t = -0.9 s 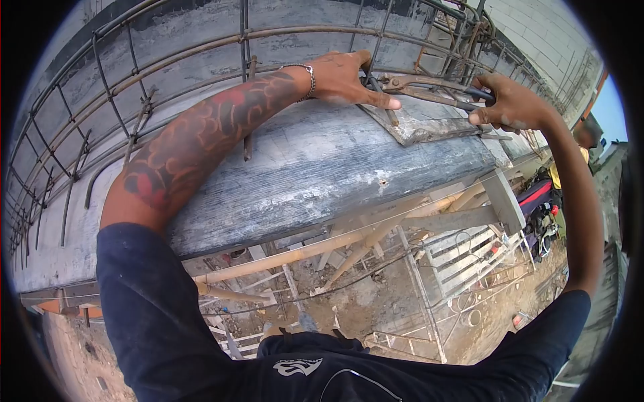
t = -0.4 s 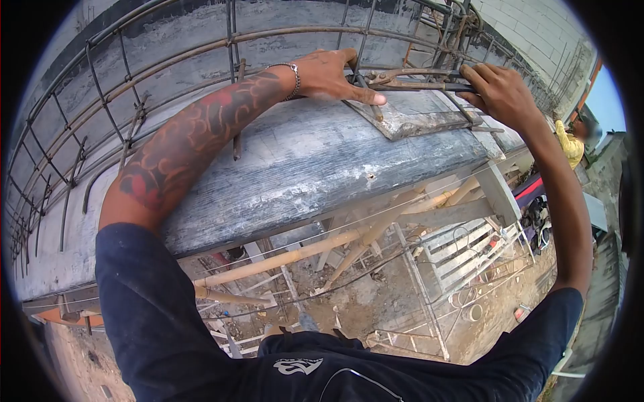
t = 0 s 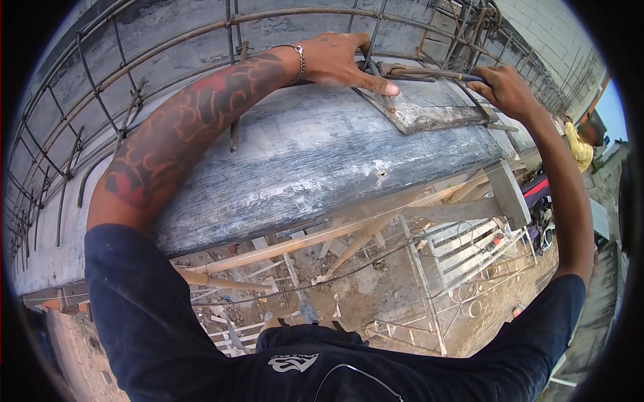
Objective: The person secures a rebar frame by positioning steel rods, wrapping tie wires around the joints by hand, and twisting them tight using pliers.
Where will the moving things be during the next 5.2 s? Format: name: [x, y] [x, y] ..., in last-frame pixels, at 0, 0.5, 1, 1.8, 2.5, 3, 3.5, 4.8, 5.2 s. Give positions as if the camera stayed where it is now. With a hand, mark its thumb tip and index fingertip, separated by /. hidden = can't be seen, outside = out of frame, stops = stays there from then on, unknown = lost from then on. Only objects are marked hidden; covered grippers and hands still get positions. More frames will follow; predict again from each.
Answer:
right hand: [471, 85]/[476, 74] [466, 86]/[488, 103] [468, 77]/[483, 92] [477, 76]/[472, 43] [489, 102]/[483, 62] [480, 72]/[489, 52] [478, 77]/[480, 51] [497, 89]/[484, 60] [488, 78]/[509, 83]

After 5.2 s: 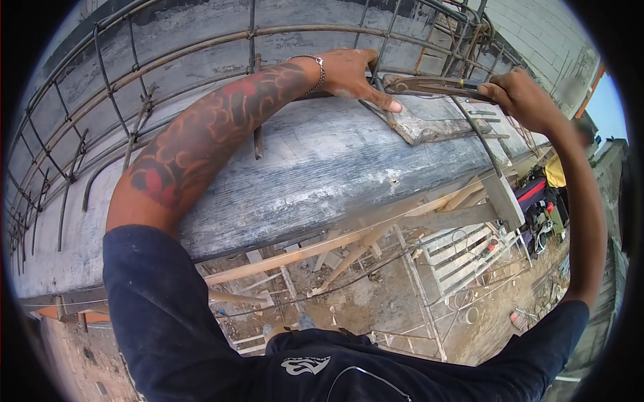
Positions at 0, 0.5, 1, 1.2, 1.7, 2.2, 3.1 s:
rusty long-handled pliers: [431, 86] [437, 90] [447, 95] [458, 103] [512, 163] [248, 200] [323, 138]
thin tie wire strands: hidden hidden hidden hidden [516, 211] [275, 244] [204, 265]
left hand: [398, 118]/[369, 64] [397, 117]/[366, 60] [397, 115]/[366, 61] [400, 115]/[367, 64] [539, 153]/[472, 118] [326, 311]/[319, 267] [195, 293]/[242, 298]
right hand: [483, 93]/[502, 96] [491, 115]/[488, 82] [488, 105]/[501, 127] [504, 108]/[513, 143] [502, 251]/[491, 236] [329, 299]/[353, 235] [395, 167]/[412, 184]

